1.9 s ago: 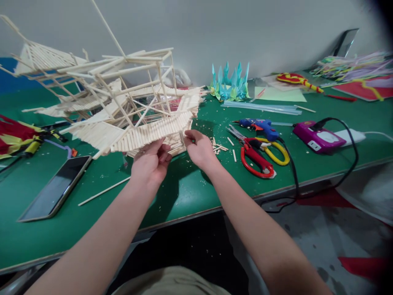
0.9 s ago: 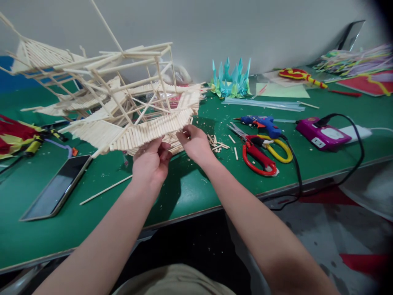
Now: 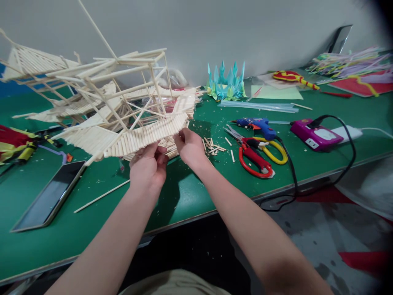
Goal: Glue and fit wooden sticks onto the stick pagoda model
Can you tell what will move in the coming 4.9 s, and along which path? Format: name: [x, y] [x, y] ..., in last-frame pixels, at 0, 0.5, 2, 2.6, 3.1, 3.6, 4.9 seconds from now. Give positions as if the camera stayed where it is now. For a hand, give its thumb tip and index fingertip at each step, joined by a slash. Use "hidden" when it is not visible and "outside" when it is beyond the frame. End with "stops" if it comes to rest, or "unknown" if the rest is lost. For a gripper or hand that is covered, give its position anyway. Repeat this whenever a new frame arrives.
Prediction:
left hand: [163, 142]/[155, 143] [165, 139]/[154, 143] [169, 135]/[162, 136] [168, 135]/[158, 145] [143, 161]/[140, 160] [138, 155]/[132, 151] [141, 157]/[136, 149]
right hand: [176, 135]/[176, 140] [172, 136]/[177, 141] [177, 139]/[176, 138] [167, 140]/[167, 145] [152, 144]/[157, 149] [141, 147]/[143, 150] [143, 145]/[143, 151]

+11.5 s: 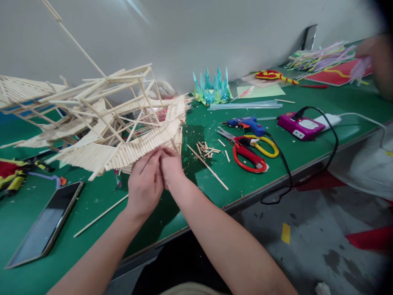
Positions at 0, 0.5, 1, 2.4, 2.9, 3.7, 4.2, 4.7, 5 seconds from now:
large wooden stick pagoda with open roof frame: [125, 123] [126, 123] [126, 123] [126, 123] [127, 122] [127, 123] [124, 124] [118, 128] [119, 129]
left hand: [159, 167]/[162, 153] [168, 150]/[170, 155] [168, 149]/[171, 150] [167, 146]/[170, 143] [169, 144]/[169, 140] [171, 140]/[170, 139] [168, 143]/[167, 142] [163, 148]/[163, 145] [162, 148]/[163, 146]

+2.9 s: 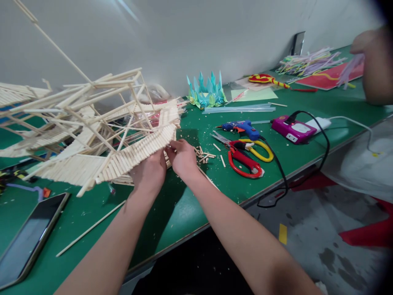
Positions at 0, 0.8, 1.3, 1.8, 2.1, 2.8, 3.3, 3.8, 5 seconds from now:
large wooden stick pagoda with open roof frame: [117, 129] [117, 130] [114, 132] [107, 136] [108, 136] [107, 137] [108, 137] [106, 138] [105, 139]
left hand: [162, 151]/[163, 146] [164, 147]/[164, 145] [162, 149]/[161, 149] [156, 155]/[157, 152] [155, 155]/[157, 153] [150, 160]/[154, 154] [151, 159]/[154, 156] [131, 192]/[122, 183] [121, 178]/[115, 171]
right hand: [169, 149]/[164, 150] [169, 149]/[164, 153] [168, 150]/[163, 149] [162, 156]/[157, 158] [160, 153]/[157, 159] [160, 152]/[157, 159] [159, 151]/[157, 157] [159, 151]/[158, 159] [159, 151]/[159, 161]

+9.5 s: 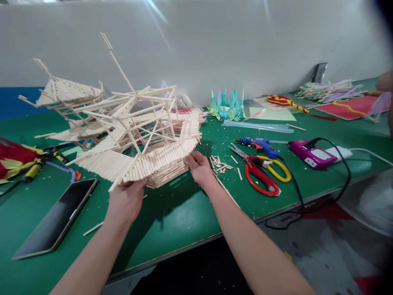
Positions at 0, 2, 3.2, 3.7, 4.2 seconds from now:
large wooden stick pagoda with open roof frame: [147, 139] [142, 147] stops
left hand: [150, 175]/[144, 168] [82, 224]/[87, 235] unknown
right hand: [187, 154]/[189, 165] [242, 150]/[236, 160] unknown

